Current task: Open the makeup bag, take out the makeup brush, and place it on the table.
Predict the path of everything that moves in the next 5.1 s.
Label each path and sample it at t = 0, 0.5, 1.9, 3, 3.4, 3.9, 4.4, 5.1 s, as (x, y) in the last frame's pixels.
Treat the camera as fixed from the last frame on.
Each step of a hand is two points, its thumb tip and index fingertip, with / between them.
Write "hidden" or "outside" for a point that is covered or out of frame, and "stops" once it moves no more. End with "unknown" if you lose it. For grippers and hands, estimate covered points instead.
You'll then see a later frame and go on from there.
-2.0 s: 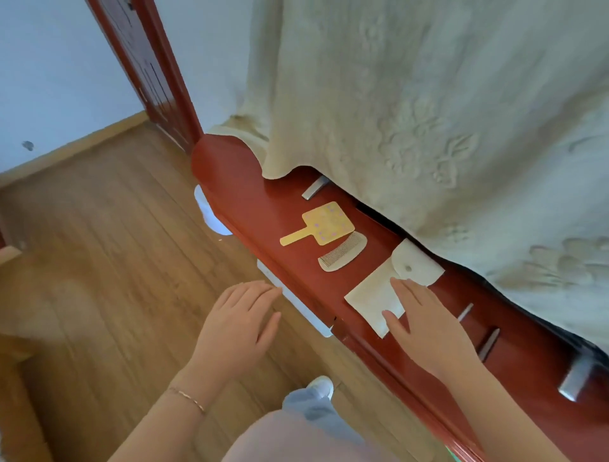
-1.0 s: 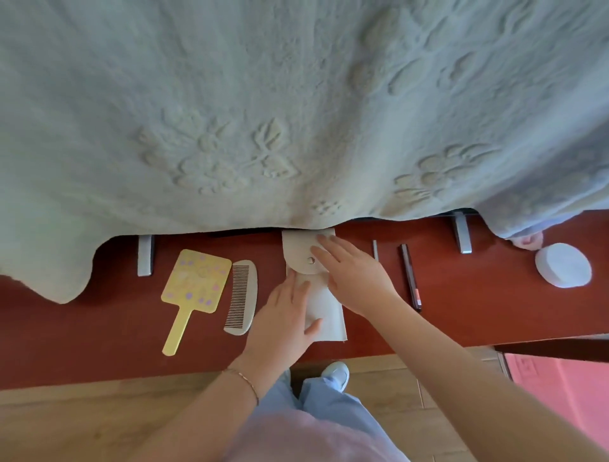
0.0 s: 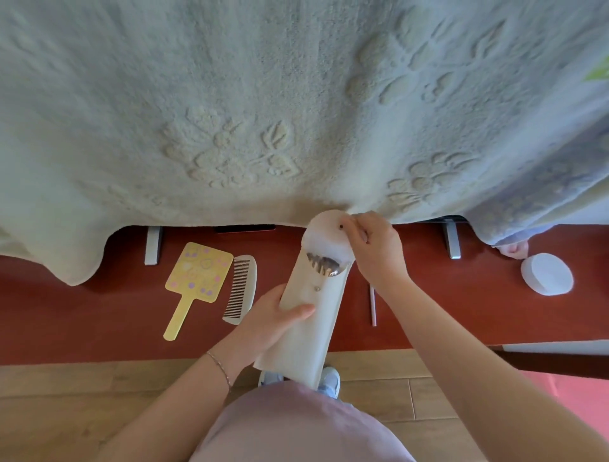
cream makeup brush pouch: (310, 307) (309, 314) (253, 330) (249, 326) (251, 327) (265, 333) (275, 313) (284, 304)
makeup brush in clear sleeve: hidden hidden (312, 294) (324, 264) stops
makeup brush in clear sleeve: hidden hidden hidden (347, 244) (333, 288) (343, 265) stops
left hand: (315, 305)/(311, 292) (314, 317)/(316, 288) (263, 334)/(258, 312) (262, 329)/(257, 308) (261, 328)/(257, 307) (274, 304)/(281, 301) (275, 273)/(286, 275) (288, 271)/(291, 266)
right hand: (347, 221)/(343, 237) (337, 261)/(341, 243) (321, 242)/(328, 235) (376, 204)/(377, 204) (346, 240)/(355, 230) (292, 276)/(277, 267) (289, 288)/(279, 274) (291, 291)/(285, 259)

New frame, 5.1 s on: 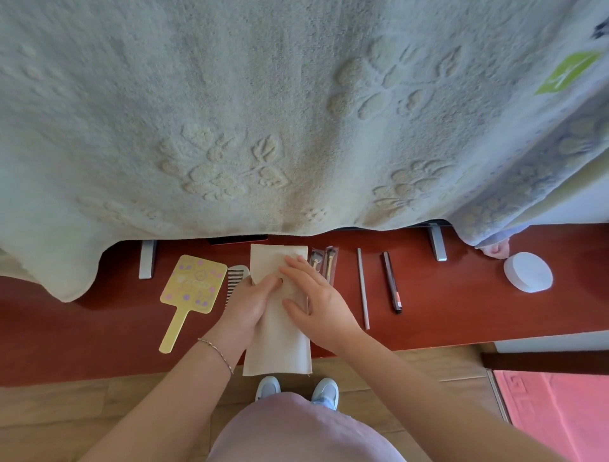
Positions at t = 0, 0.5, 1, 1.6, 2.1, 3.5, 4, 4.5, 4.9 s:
cream makeup brush pouch: (279, 310) (285, 297) (280, 289) (273, 290) stops
thin silver makeup pencil: (363, 289) (363, 289) (363, 276) (366, 274) (365, 284) (352, 284) (354, 278) stops
dark makeup pen: (392, 282) (392, 282) (392, 282) (392, 282) hidden hidden (398, 301) (388, 276) (381, 281)
left hand: (281, 278)/(284, 274) (283, 267)/(270, 258) (287, 287)/(286, 259) (362, 287)/(370, 283) (349, 295)/(357, 309) (357, 302)/(359, 282) (360, 304)/(362, 277) (376, 283)/(373, 273) (383, 289)/(389, 271)
right hand: (285, 298)/(278, 266) (301, 275)/(304, 245) (358, 287)/(369, 282) (360, 280)/(353, 283) (372, 255)/(365, 263) (342, 247)/(347, 243) (377, 244)/(381, 244) (389, 271)/(385, 277) (380, 267)/(389, 283)

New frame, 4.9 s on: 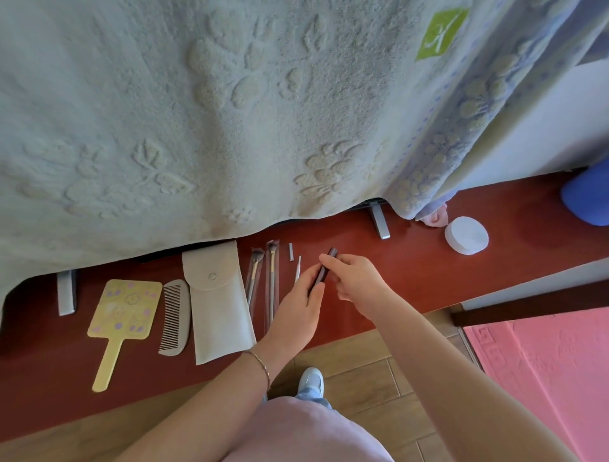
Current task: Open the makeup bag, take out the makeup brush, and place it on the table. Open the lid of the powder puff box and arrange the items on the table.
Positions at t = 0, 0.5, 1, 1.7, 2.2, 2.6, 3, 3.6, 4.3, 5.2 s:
black pen cap: hidden hidden (354, 243) (317, 236) (313, 237) stops
round white powder puff box: (466, 235) (466, 235) (466, 235) (466, 235) (466, 235) (466, 235) (466, 235) (466, 235) (466, 236) (501, 216)
left hand: (322, 280)/(328, 259) (313, 274)/(320, 253) (316, 293)/(325, 265) (323, 301)/(319, 286) (325, 302)/(319, 283) (325, 293)/(317, 273) (386, 284)/(381, 265) (450, 277)/(447, 256) (450, 244)/(445, 229) (498, 190)/(492, 205)
right hand: (320, 257)/(330, 272) (320, 252)/(325, 265) (351, 241)/(346, 251) (306, 239)/(319, 231) (304, 240)/(317, 228) (347, 247)/(354, 235) (444, 296)/(451, 277) (510, 285)/(514, 266) (471, 252)/(467, 212) (511, 226)/(494, 189)

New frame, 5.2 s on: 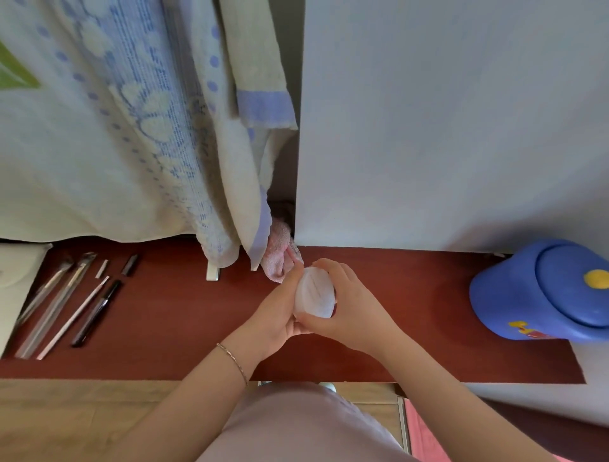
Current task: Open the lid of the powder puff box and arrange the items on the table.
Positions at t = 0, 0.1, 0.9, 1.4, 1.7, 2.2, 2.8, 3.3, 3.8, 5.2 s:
cream makeup brush pouch: (13, 286) (13, 286) (13, 286) (13, 286) (13, 286) (13, 286) (13, 286) (13, 286) (13, 286) outside
round white powder puff box: (314, 293) (313, 295) (217, 327) (150, 305) (150, 310) (151, 311) (122, 306) stops
left hand: (301, 261)/(325, 276) (300, 260)/(323, 276) (222, 345)/(195, 299) (151, 333)/(140, 282) (146, 335)/(147, 286) (149, 341)/(144, 290) outside (29, 366)/(45, 334) (111, 348)/(117, 306) outside
right hand: (297, 311)/(311, 258) (303, 310)/(314, 261) (245, 286)/(245, 284) (160, 274)/(163, 271) (156, 284)/(168, 277) (164, 281)/(176, 277) (43, 369)/(78, 323) (100, 373)/(110, 331) (148, 341)/(192, 323) (7, 307)/(11, 313)

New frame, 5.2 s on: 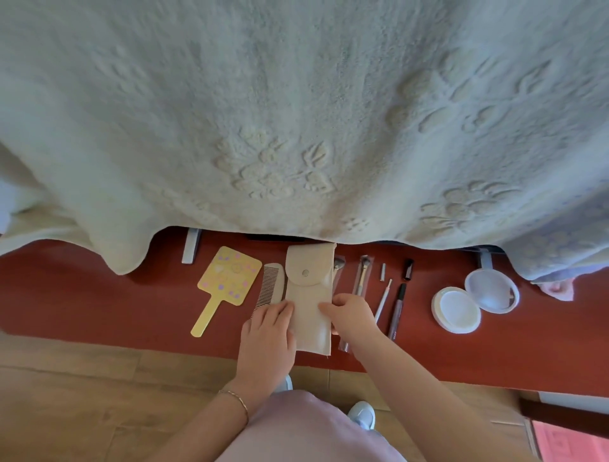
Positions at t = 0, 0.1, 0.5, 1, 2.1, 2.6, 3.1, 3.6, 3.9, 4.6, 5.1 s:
cream makeup brush pouch: (310, 297) (311, 298) (295, 294) (303, 301) (245, 289) (223, 289) stops
yellow hand mirror: (227, 279) (227, 279) (228, 274) (230, 280) (208, 298) (175, 297) (161, 285) (282, 272) (269, 275) (250, 286) (333, 280)
cream comb: (270, 286) (270, 286) (270, 286) (270, 286) (270, 286) (270, 286) (268, 295) (287, 317) (296, 313) (299, 299) (362, 299)
left hand: (290, 336)/(292, 310) (287, 339)/(291, 309) (237, 318)/(240, 292) (224, 321)/(237, 293) (191, 350)/(186, 314) (172, 351)/(168, 309) (163, 324)/(156, 297) (267, 311)/(270, 279) (251, 323)/(258, 285) (248, 316)/(251, 298) (332, 314)/(330, 312)
right hand: (322, 302)/(321, 308) (323, 302)/(321, 308) (316, 300)/(313, 302) (327, 303)/(321, 305) (270, 297)/(263, 295) (247, 293)/(246, 299) (256, 299)/(274, 267) (270, 334)/(291, 284) (280, 338)/(300, 296) (293, 300)/(317, 294) (354, 286)/(350, 286)

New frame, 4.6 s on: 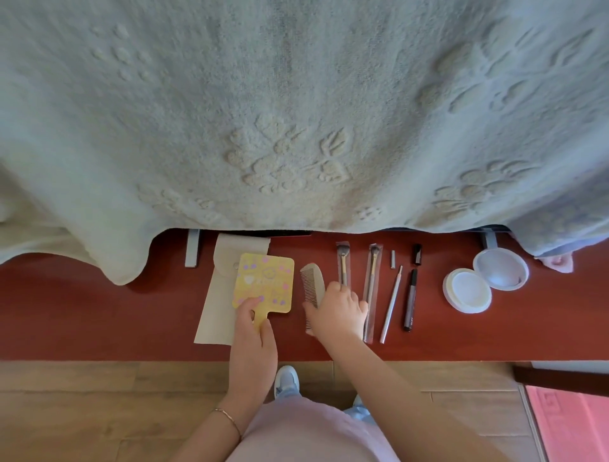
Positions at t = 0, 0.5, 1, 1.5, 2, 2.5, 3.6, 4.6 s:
makeup brush in clear sleeve: (344, 270) (344, 270) (344, 270) (344, 270) (338, 274) (273, 277) (274, 274) (275, 291)
makeup brush in clear sleeve: (371, 291) (371, 291) (371, 291) (371, 291) (367, 273) (301, 273) (307, 280) (301, 271)
yellow hand mirror: (263, 285) (352, 272) (420, 275) (443, 275) (439, 266) (389, 265) (378, 268) (382, 269)
cream comb: (312, 293) (386, 289) (476, 334) (503, 340) (496, 330) (434, 331) (416, 333) (420, 331)
left hand: (264, 317)/(264, 297) (352, 306)/(352, 305) (421, 307)/(417, 308) (438, 304)/(436, 306) (369, 319)/(364, 293) (313, 317)/(300, 297) (310, 302)/(291, 275) (327, 310)/(303, 283)
right hand: (307, 296)/(329, 286) (370, 276)/(365, 276) (438, 322)/(432, 312) (442, 322)/(428, 311) (442, 312)/(437, 300) (396, 311)/(395, 297) (386, 313)/(388, 301) (392, 314)/(388, 300)

